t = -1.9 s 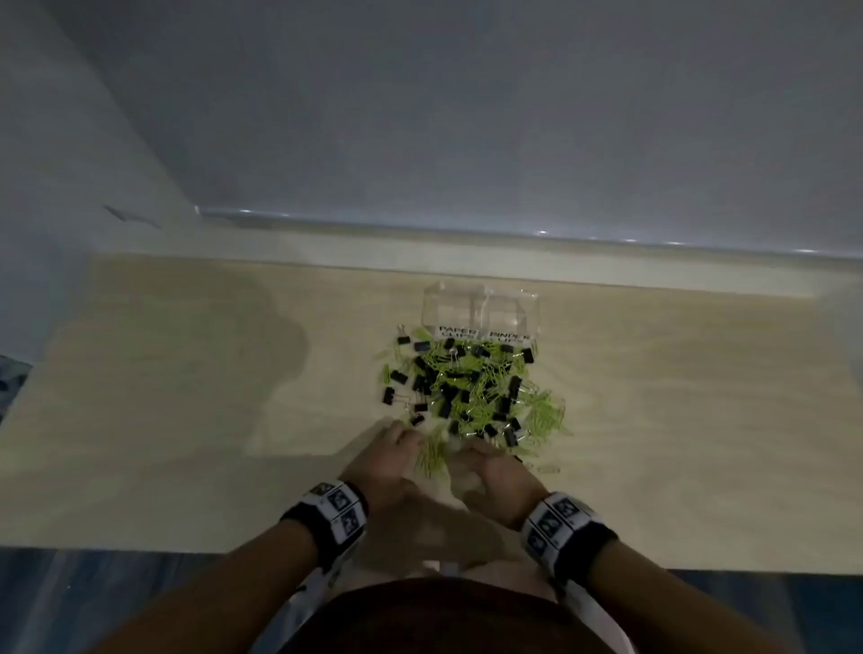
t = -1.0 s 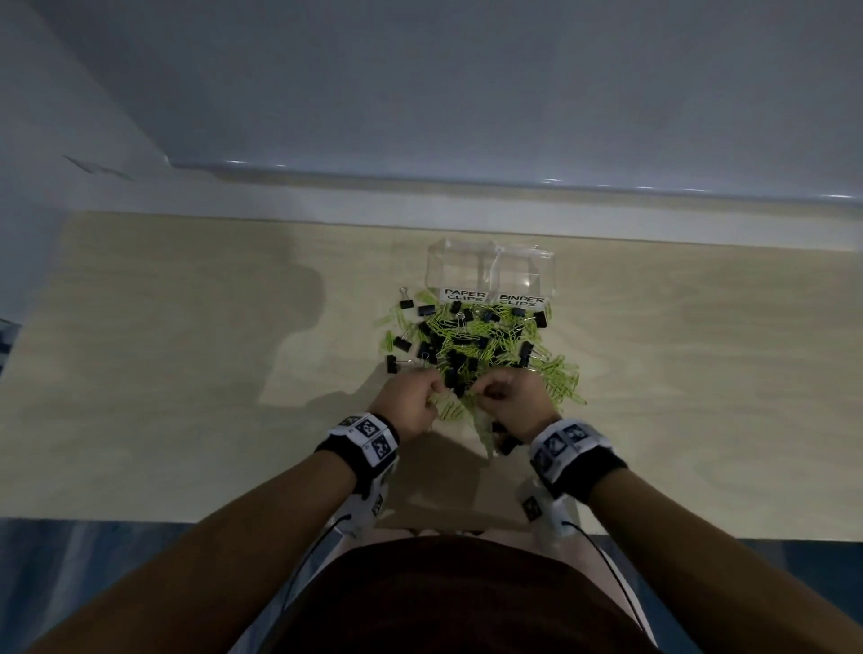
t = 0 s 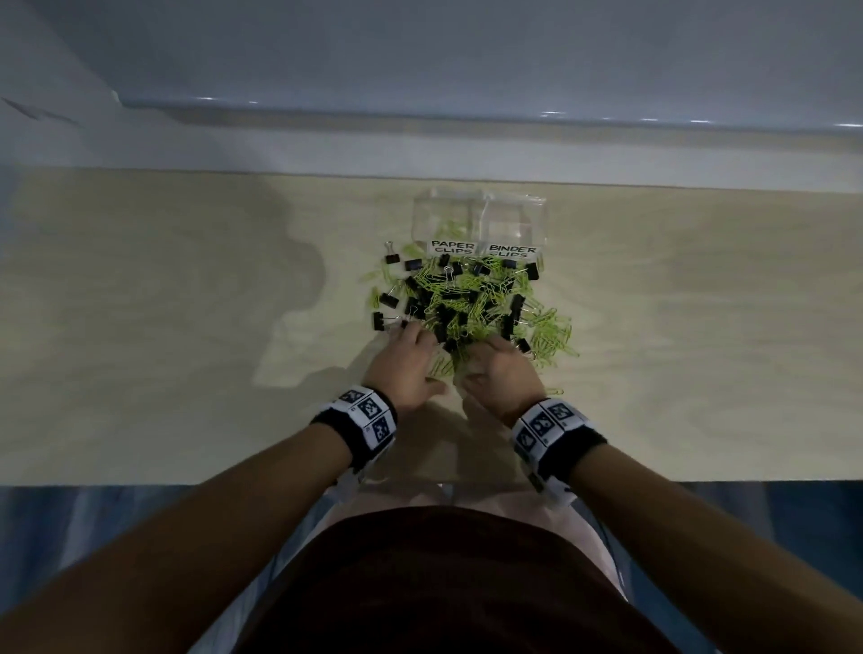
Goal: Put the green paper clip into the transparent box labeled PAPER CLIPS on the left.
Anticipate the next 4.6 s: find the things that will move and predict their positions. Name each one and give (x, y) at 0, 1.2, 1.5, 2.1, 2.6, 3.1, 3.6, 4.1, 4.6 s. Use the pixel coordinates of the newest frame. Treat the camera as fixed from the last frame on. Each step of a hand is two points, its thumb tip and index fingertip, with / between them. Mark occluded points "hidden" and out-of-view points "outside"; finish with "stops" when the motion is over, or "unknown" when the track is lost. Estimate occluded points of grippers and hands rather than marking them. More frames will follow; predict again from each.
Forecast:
bunch of green paper clips: hidden hidden hidden hidden hidden (473, 323) (470, 325) (466, 219) (452, 229)
left hand: (448, 387)/(432, 343) (463, 237)/(458, 237) (485, 289)/(487, 275) (485, 360)/(485, 350) (449, 344)/(451, 337) (464, 343)/(462, 309) (460, 327)/(460, 323) (458, 214)/(456, 213) (460, 346)/(468, 318)
right hand: (465, 379)/(468, 371) (496, 352)/(490, 352) (499, 337)/(495, 337) (517, 354)/(506, 353) (523, 348)/(509, 350) (503, 339)/(490, 331) (493, 346)/(492, 338) (489, 232)/(490, 232) (485, 340)/(474, 323)

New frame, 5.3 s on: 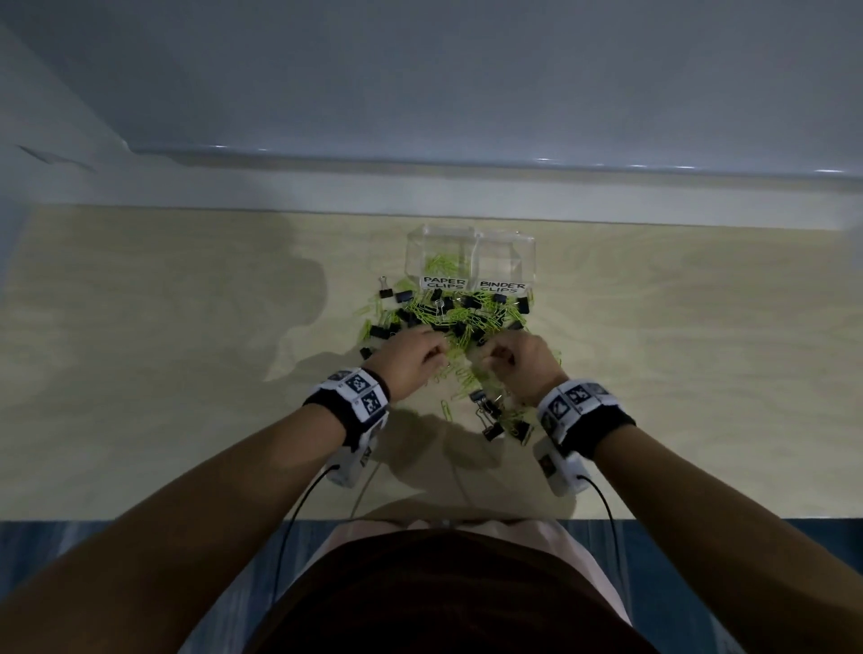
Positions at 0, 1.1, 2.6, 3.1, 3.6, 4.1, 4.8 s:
black binder clip: hidden hidden hidden (537, 368) (591, 352) stops
black binder clip: hidden hidden hidden (444, 366) (338, 337) stops
black binder clip: (520, 430) (520, 430) (520, 430) (520, 430) (522, 432) (567, 410) (631, 378)
left hand: (447, 353)/(445, 357) (490, 384)/(487, 371) (490, 419)/(504, 402) (455, 374)/(457, 357) (482, 401)/(479, 391) (477, 397)/(487, 385) (494, 446)/(497, 426)
right hand: (492, 358)/(484, 363) (539, 377)/(526, 356) (531, 395)/(513, 388) (537, 377)/(542, 370) (525, 445)/(530, 421) (558, 418)/(546, 415) (486, 394)/(482, 372)

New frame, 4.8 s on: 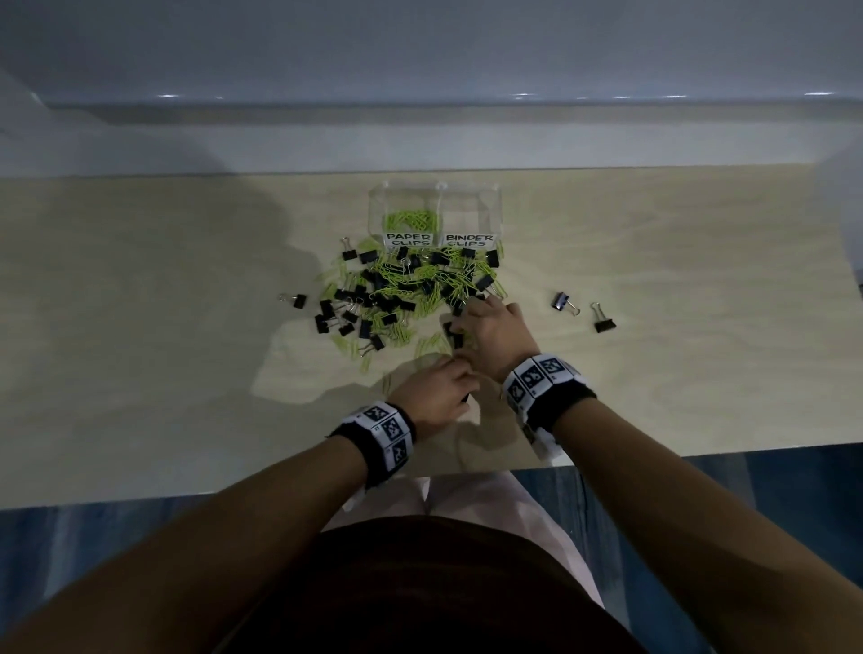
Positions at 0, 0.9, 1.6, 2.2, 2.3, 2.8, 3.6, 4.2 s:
black binder clip: (299, 301) (299, 301) (303, 294) (306, 289) (306, 288) (297, 282) stops
black binder clip: (465, 396) (244, 315) stops
black binder clip: hidden (473, 305) (546, 302) (555, 288) stops
left hand: (468, 401)/(471, 382) (456, 333)/(462, 316) (335, 328)/(334, 310) (343, 322)/(340, 298) (331, 325)/(328, 302) (341, 337)/(336, 318) (386, 350)/(384, 335) (374, 396)/(357, 343)
right hand: (457, 351)/(452, 328) (476, 307)/(481, 299) (538, 307)/(539, 291) (456, 320)/(458, 310) (464, 325)/(460, 319) (555, 314)/(549, 307) (463, 320)/(460, 309) (524, 340)/(531, 321)

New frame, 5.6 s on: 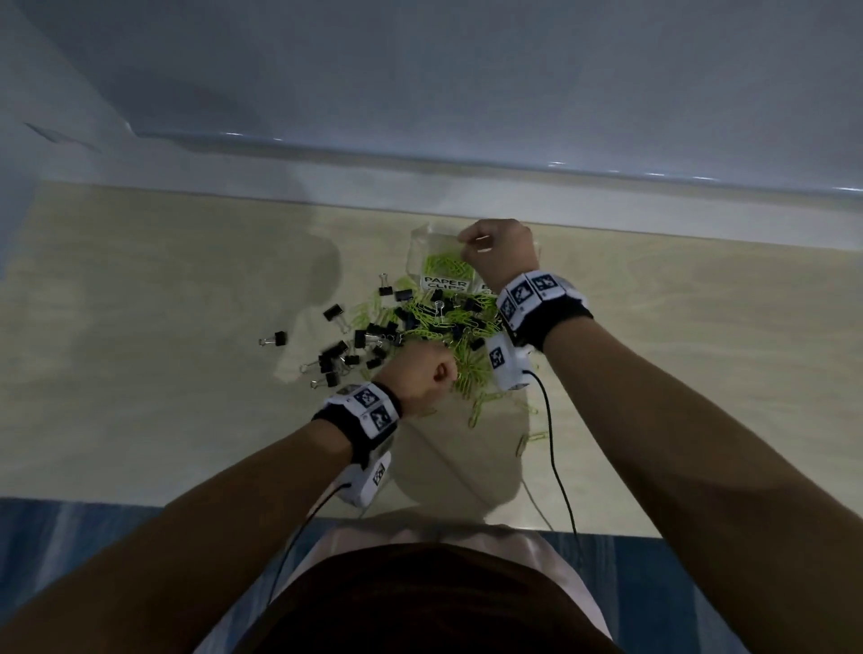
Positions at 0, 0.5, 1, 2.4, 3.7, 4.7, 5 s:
black binder clip: hidden hidden hidden (507, 374) (576, 317) stops
black binder clip: hidden hidden hidden hidden hidden (514, 335) (555, 329)
left hand: (446, 377)/(449, 383) (464, 261)/(469, 257) (466, 386)/(475, 370) (440, 362)/(444, 351) (428, 351)/(425, 352) (440, 363)/(445, 345) (433, 360)/(439, 350)
right hand: (467, 250)/(459, 241) (476, 395)/(471, 362) (485, 389)/(481, 376) (500, 381)/(504, 378) (498, 344)/(502, 348) (509, 338)/(506, 331) (553, 331)/(551, 325)

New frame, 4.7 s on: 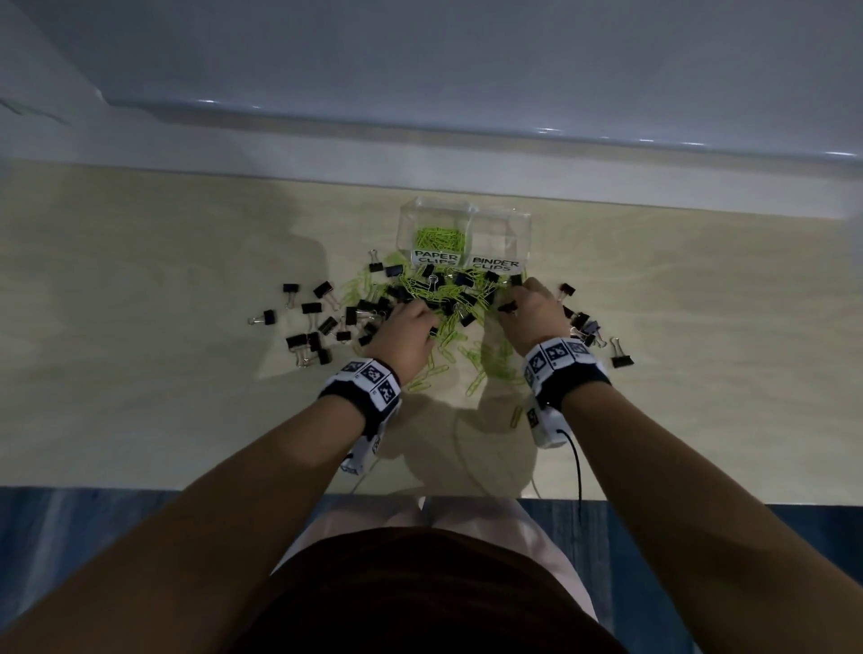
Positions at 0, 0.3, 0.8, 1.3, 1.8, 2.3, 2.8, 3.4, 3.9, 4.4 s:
black binder clip: (507, 307) (548, 300) (547, 307) stops
bunch of green paper clips: hidden hidden (487, 360) (493, 331) (452, 340) (474, 265) (440, 236) hidden hidden hidden
left hand: (433, 338)/(438, 319) (426, 333)/(432, 324) (353, 363)/(352, 338) (423, 389)/(408, 323) (439, 345)/(432, 333) (434, 263)/(433, 257) (434, 298)/(438, 277) (436, 337)/(436, 332) (432, 265)/(433, 264) (416, 298)/(425, 287)
right hand: (502, 311)/(499, 304) (545, 301)/(544, 296) (531, 430)/(538, 382) (485, 348)/(493, 314) (464, 351)/(458, 341) (477, 270)/(476, 266) (489, 291)/(479, 281) (472, 349)/(463, 341) (479, 277)/(483, 273) (469, 308)/(454, 300)

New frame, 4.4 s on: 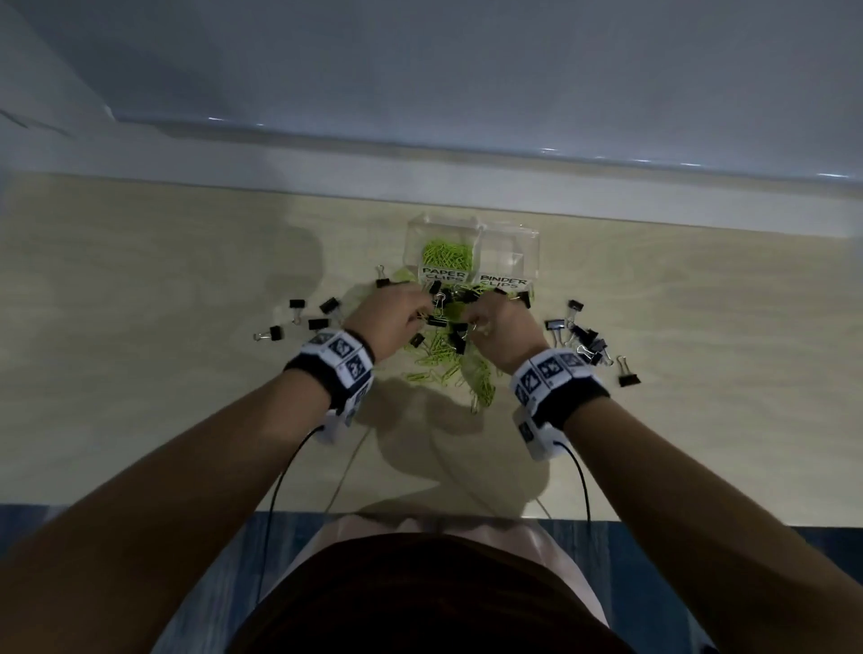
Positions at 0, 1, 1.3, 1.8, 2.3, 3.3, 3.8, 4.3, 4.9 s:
bunch of green paper clips: hidden hidden hidden hidden (448, 368) (444, 379) (443, 385) (458, 366) (448, 262)
left hand: (424, 317)/(433, 306) (423, 346)/(423, 335) (333, 340)/(331, 322) (365, 337)/(371, 324) (386, 359)/(396, 340) (322, 345)/(329, 347) (395, 349)/(407, 327) (454, 387)/(453, 344) (451, 268)/(447, 260)
right hand: (476, 327)/(462, 318) (576, 346)/(579, 339) (510, 338)/(507, 329) (464, 334)/(460, 328) (557, 335)/(552, 330) (418, 415)/(404, 389) (463, 397)/(445, 376) (462, 391)/(460, 349) (496, 283)/(495, 284)

